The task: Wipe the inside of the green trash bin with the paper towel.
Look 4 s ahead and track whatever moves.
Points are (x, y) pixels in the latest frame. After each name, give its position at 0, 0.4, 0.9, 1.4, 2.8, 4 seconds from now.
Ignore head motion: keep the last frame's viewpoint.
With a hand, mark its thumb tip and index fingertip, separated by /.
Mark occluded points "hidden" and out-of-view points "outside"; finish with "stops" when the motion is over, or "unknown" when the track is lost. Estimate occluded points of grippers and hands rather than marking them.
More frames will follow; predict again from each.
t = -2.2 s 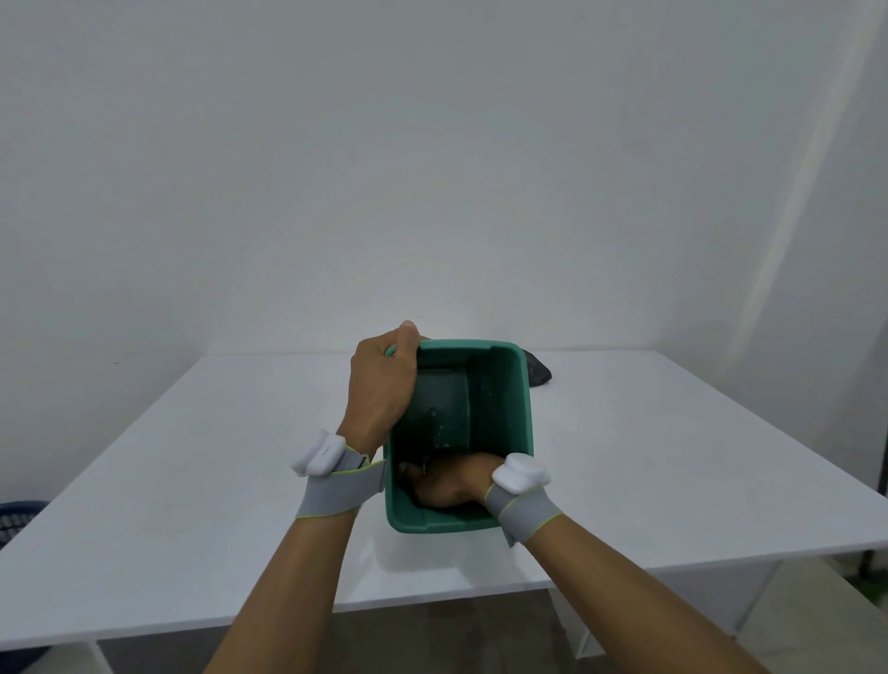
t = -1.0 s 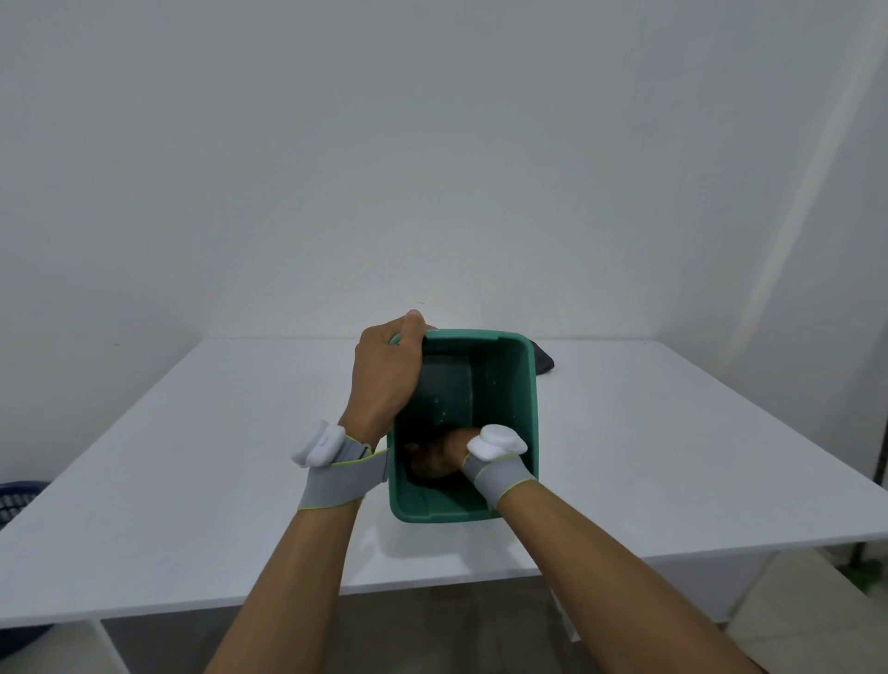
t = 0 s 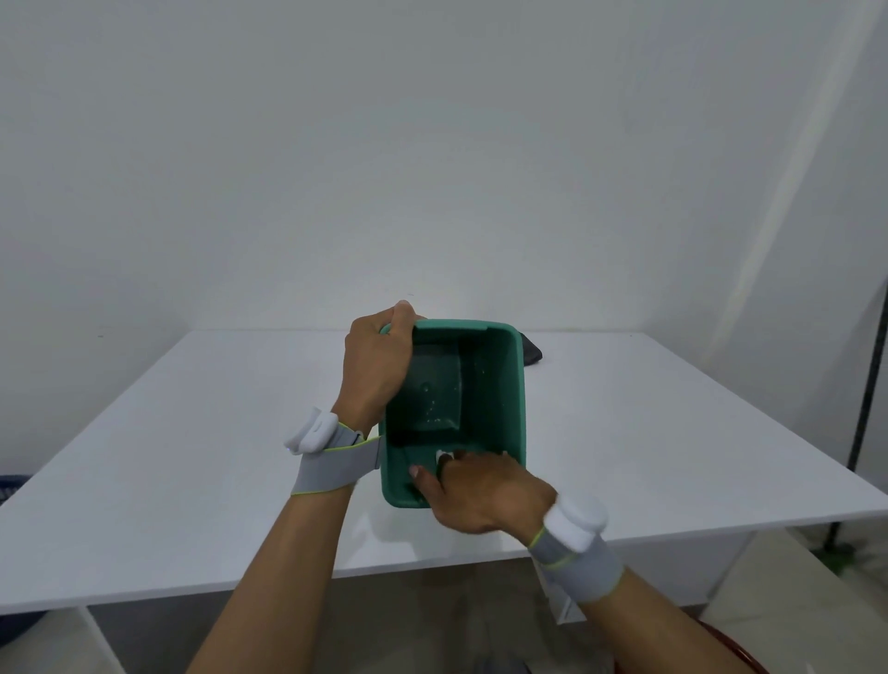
green trash bin: (452, 413) (451, 412) (449, 408) (446, 405) (446, 378) (454, 418)
white paper towel: (444, 457) (444, 459) (443, 461) (443, 463) hidden (383, 435)
left hand: (402, 304)/(410, 346) (398, 303)/(418, 340) (398, 296)/(420, 334) (396, 295)/(401, 337) (408, 307)/(426, 312) (419, 312)/(432, 345)
right hand: (416, 466)/(441, 474) (411, 444)/(417, 431) (413, 443)/(421, 439) (409, 493)/(446, 474) (369, 450)/(380, 432) (384, 410)/(378, 408)

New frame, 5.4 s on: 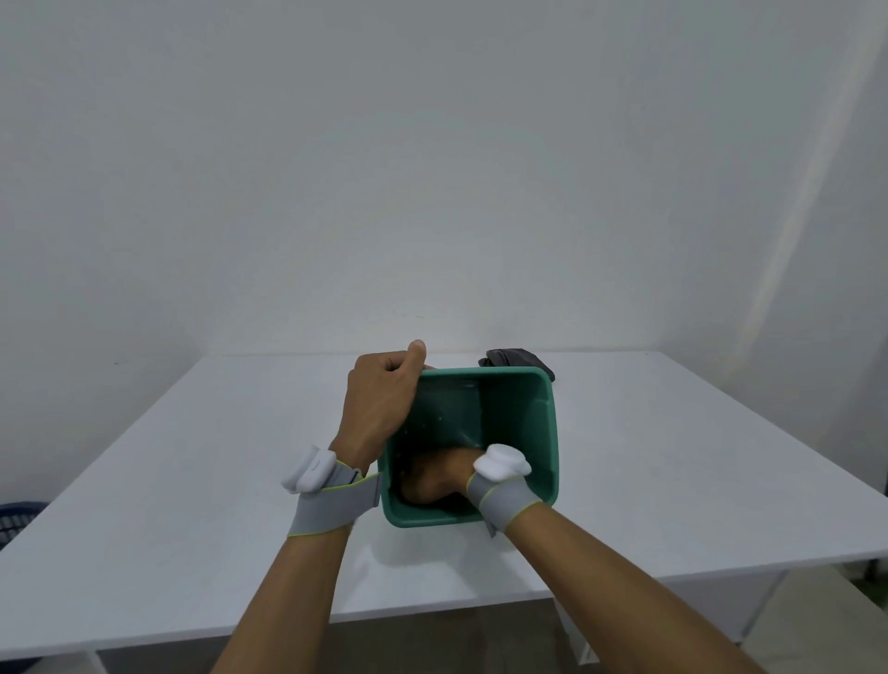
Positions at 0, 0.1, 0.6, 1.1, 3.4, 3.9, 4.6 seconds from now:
right hand: (397, 479)/(403, 466) (399, 478)/(406, 457) (404, 470)/(414, 477) (421, 494)/(442, 519) (413, 464)/(420, 440) unknown

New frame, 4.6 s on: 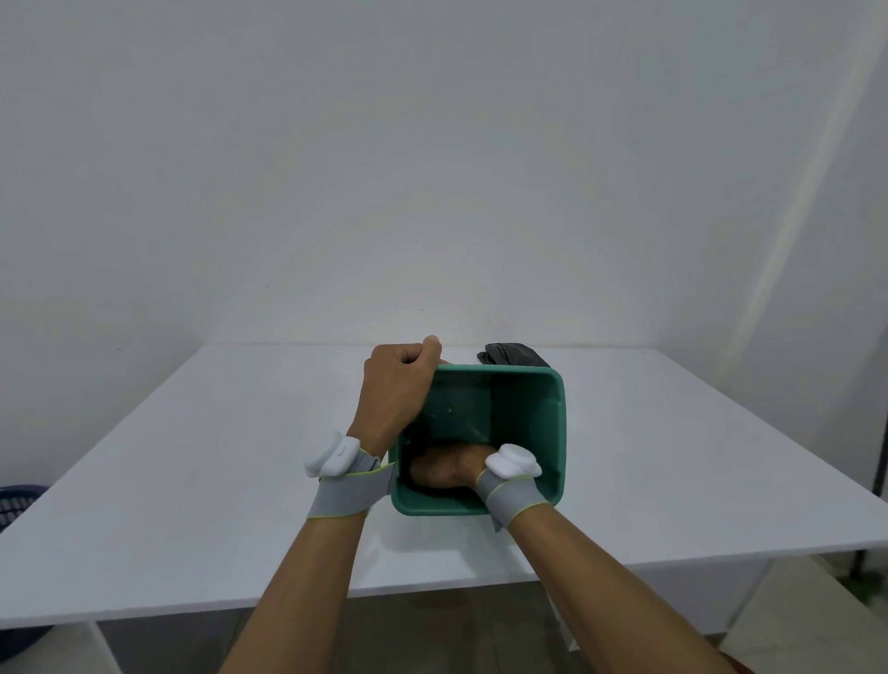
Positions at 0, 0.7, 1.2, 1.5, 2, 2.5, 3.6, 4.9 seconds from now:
white paper towel: hidden hidden hidden hidden hidden hidden (443, 463) (417, 472)
right hand: (412, 457)/(418, 447) (452, 449)/(464, 440) (437, 455)/(450, 452) (423, 454)/(429, 463) (454, 463)/(468, 466) (454, 462)/(482, 451) (463, 465)/(475, 451) (430, 485)/(442, 519)

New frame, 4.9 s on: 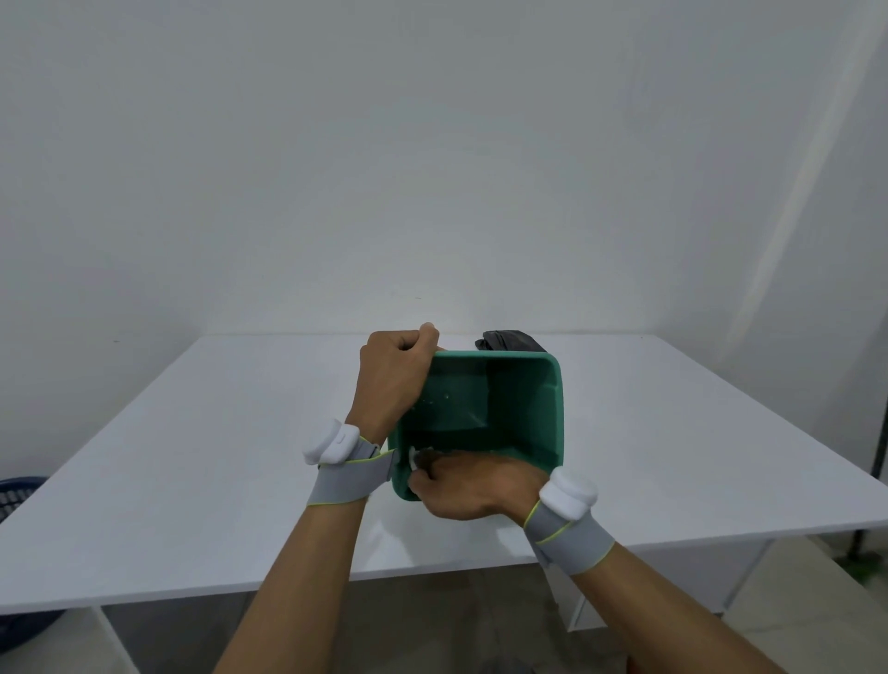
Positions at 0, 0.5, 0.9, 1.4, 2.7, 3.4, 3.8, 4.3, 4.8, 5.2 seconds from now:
green trash bin: (476, 425) (475, 424) (473, 424) (473, 424) (476, 427) (474, 424) (471, 424) (469, 421) (465, 412) (445, 404)
white paper towel: (412, 457) (485, 458) (477, 459) (403, 461) (422, 472) (466, 476) (492, 475) (396, 477) (395, 462) (373, 447)
left hand: (424, 326)/(409, 372) (424, 326)/(411, 371) (423, 325)/(411, 372) (421, 326)/(412, 373) (426, 329)/(413, 372) (423, 328)/(405, 371) (420, 327)/(408, 372) (416, 326)/(405, 371) (414, 316)/(406, 362) (406, 305)/(422, 310)
right hand: (425, 470)/(437, 503) (454, 469)/(494, 457) (440, 471)/(479, 453) (366, 524)/(402, 461) (396, 540)/(421, 461) (456, 545)/(464, 453) (473, 542)/(488, 457) (375, 546)/(395, 471) (401, 488)/(401, 466) (378, 476)/(374, 452)

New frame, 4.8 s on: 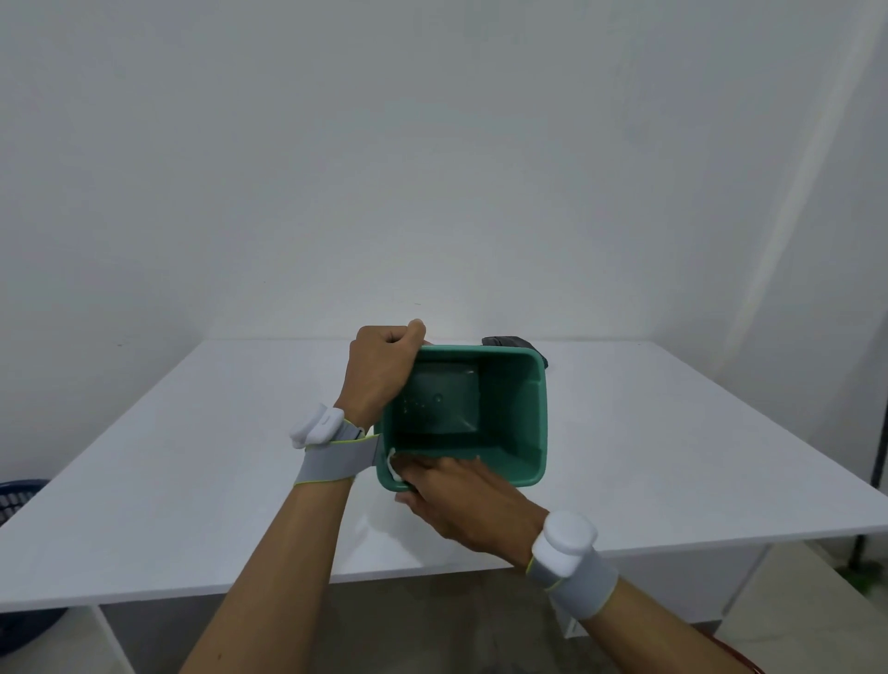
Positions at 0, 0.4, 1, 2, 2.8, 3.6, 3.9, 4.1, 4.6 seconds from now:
green trash bin: (462, 416) (443, 408) (453, 396) (456, 436) (449, 430) (446, 421) stops
white paper towel: (393, 464) (372, 450) hidden hidden hidden (428, 405) (388, 479) (388, 470) hidden
left hand: (413, 321)/(405, 367) (405, 311)/(420, 316) (407, 327)/(423, 336) (453, 341)/(453, 350) (428, 343)/(440, 345) (423, 326)/(430, 340) stops
right hand: (398, 490)/(399, 469) (376, 478)/(373, 455) (355, 421)/(362, 416) (398, 384)/(380, 393) (395, 375)/(382, 374) (422, 409)/(433, 422) (385, 495)/(402, 507) (393, 487)/(421, 511) (387, 462)/(394, 446)

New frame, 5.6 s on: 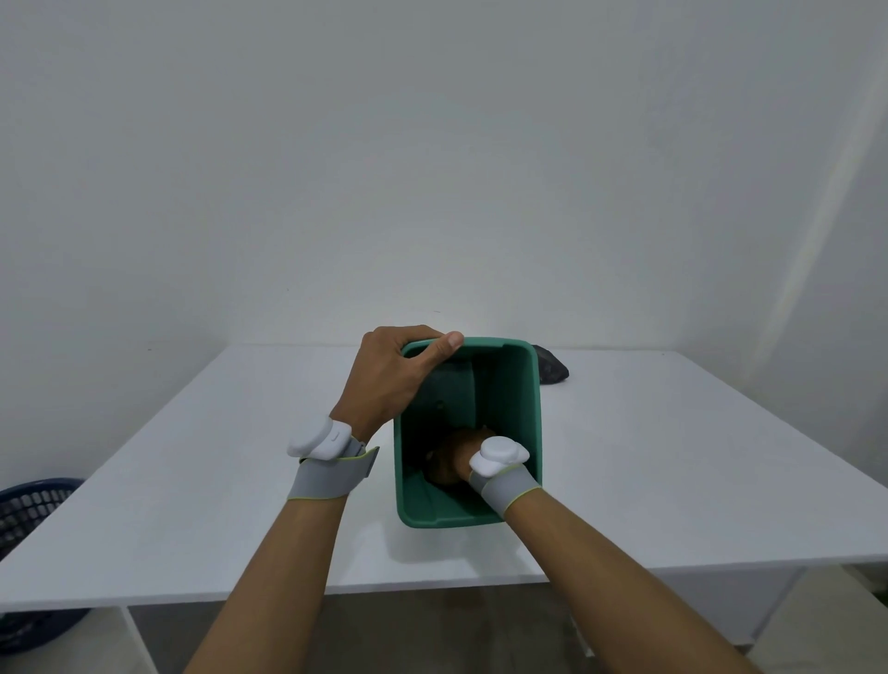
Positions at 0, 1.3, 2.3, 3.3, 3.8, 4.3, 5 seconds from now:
white paper towel: hidden hidden hidden (415, 479) (423, 477) (433, 474) (441, 460)
right hand: (424, 464)/(438, 440) (419, 459)/(436, 442) (410, 467)/(423, 466) (433, 478)/(442, 500) (417, 461)/(425, 449) (438, 479)/(450, 492) (443, 466)/(451, 454)

